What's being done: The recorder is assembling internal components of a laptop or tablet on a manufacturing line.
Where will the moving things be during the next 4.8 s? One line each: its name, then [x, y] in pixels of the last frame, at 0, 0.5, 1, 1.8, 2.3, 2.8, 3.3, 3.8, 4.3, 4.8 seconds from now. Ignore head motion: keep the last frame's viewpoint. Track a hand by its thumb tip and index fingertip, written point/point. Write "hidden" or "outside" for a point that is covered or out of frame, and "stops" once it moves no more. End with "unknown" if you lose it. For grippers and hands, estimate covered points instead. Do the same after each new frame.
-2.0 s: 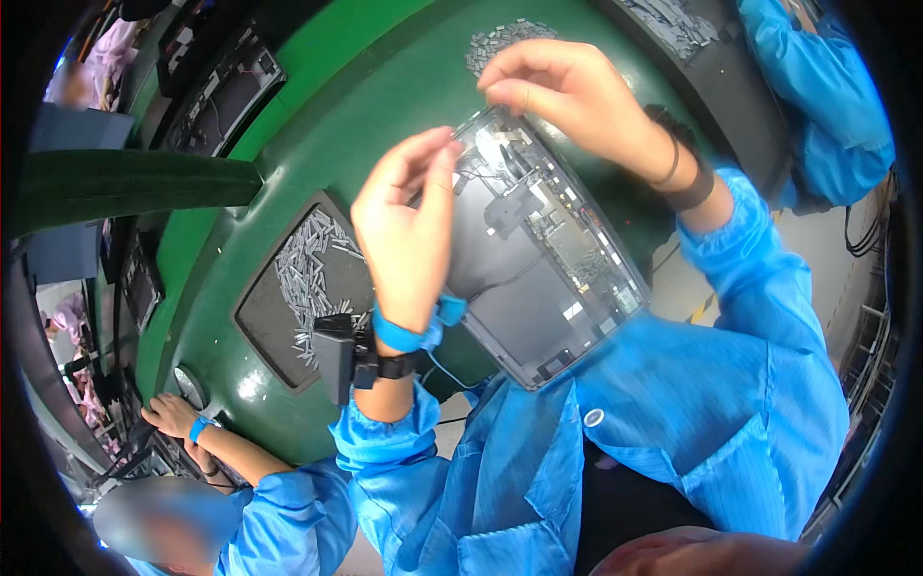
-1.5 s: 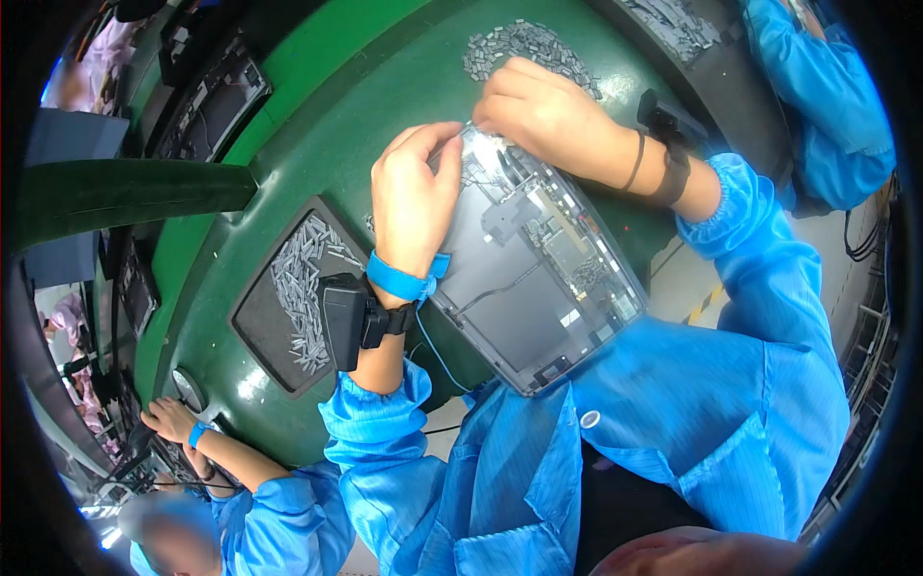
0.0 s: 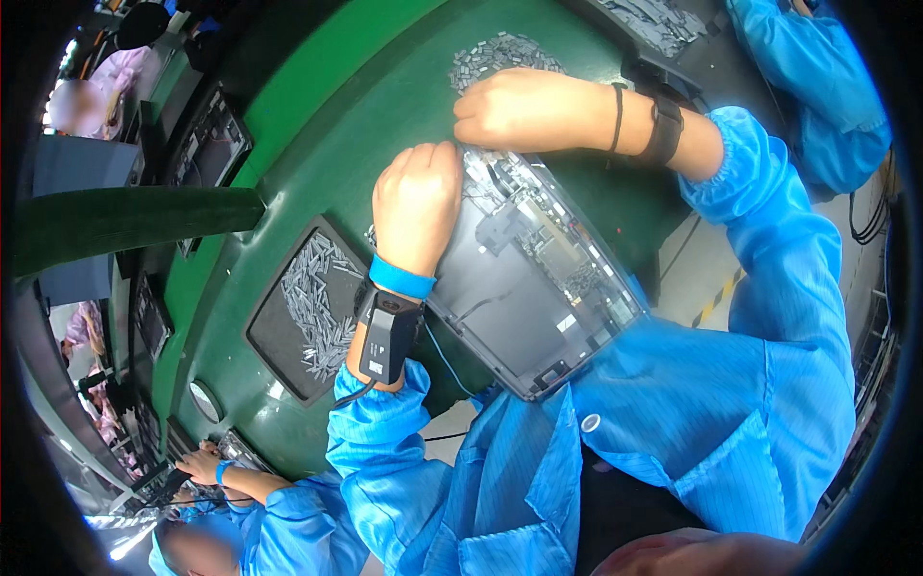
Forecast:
open gray tablet chassis: [508, 269] [508, 269] [508, 269] [508, 269] [508, 269] [508, 269] [508, 269] [499, 273] [342, 71] [302, 48]
small gray cover plate: [498, 228] [498, 228] [498, 228] [506, 211] [489, 170] [479, 145] [487, 138] [463, 152] [426, 24] hidden
left hand: [452, 158]/[444, 157] [452, 157]/[440, 162] [449, 162]/[443, 167] [491, 215]/[480, 196] [461, 150]/[454, 131] [453, 153]/[452, 136] [437, 210]/[406, 170] [467, 339]/[459, 311] [306, 131]/[315, 125] [329, 70]/[327, 69]
right hand: [487, 141]/[488, 132] [484, 141]/[486, 130] [481, 141]/[482, 128] [503, 127]/[519, 117] [540, 191]/[514, 179] [525, 174]/[503, 157] [540, 189]/[505, 163] [578, 256]/[563, 202] [639, 87]/[625, 74] outside

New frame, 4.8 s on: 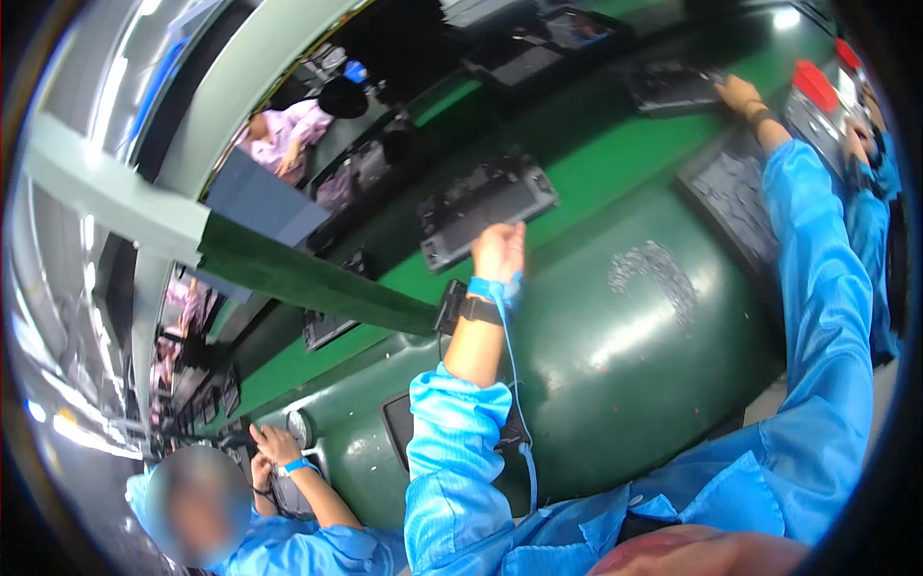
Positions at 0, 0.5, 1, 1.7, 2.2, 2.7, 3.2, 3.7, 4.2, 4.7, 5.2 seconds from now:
open gray tablet chassis: [487, 209] [418, 290] stops
open gray tablet chassis: [674, 89] [687, 65] [632, 118] [597, 430] [592, 418] [597, 425] stops
left hand: [503, 229]/[501, 228] [576, 336]/[576, 307] [620, 309]/[608, 286] [564, 475]/[561, 436] [561, 469]/[544, 430] [484, 458]/[487, 446] [470, 437]/[470, 428] [498, 439]/[499, 432] [563, 437]/[562, 428] [571, 435]/[573, 417] unknown
right hand: [708, 83]/[720, 80] [711, 56]/[715, 63] [710, 144]/[704, 133] [666, 376]/[655, 356] [632, 397]/[622, 381] [716, 367]/[708, 358] [713, 350]/[708, 343] [643, 331]/[644, 324] [618, 324]/[619, 316] [622, 330]/[611, 314] [623, 328]/[610, 315]

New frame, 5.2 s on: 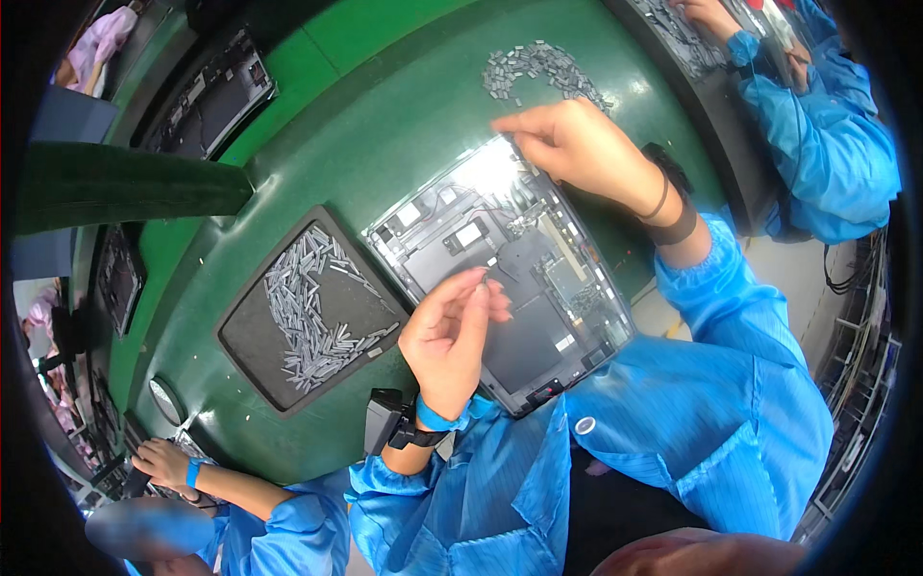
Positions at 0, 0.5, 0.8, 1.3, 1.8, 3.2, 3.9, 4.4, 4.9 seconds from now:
small gray cover plate: [522, 255] [522, 255] [522, 255] [522, 255] [522, 255] [532, 258] [510, 154] stops
thin gray button strip: [484, 273] [486, 273] [479, 275] [514, 243] [482, 149] hidden hidden hidden hidden
right hand: [525, 143]/[502, 129] [518, 144]/[499, 128] [529, 143]/[515, 122] [541, 259]/[545, 247] [509, 153]/[511, 144] [577, 210]/[569, 198] [540, 193]/[521, 174] [545, 199]/[531, 179] [551, 200]/[529, 177]

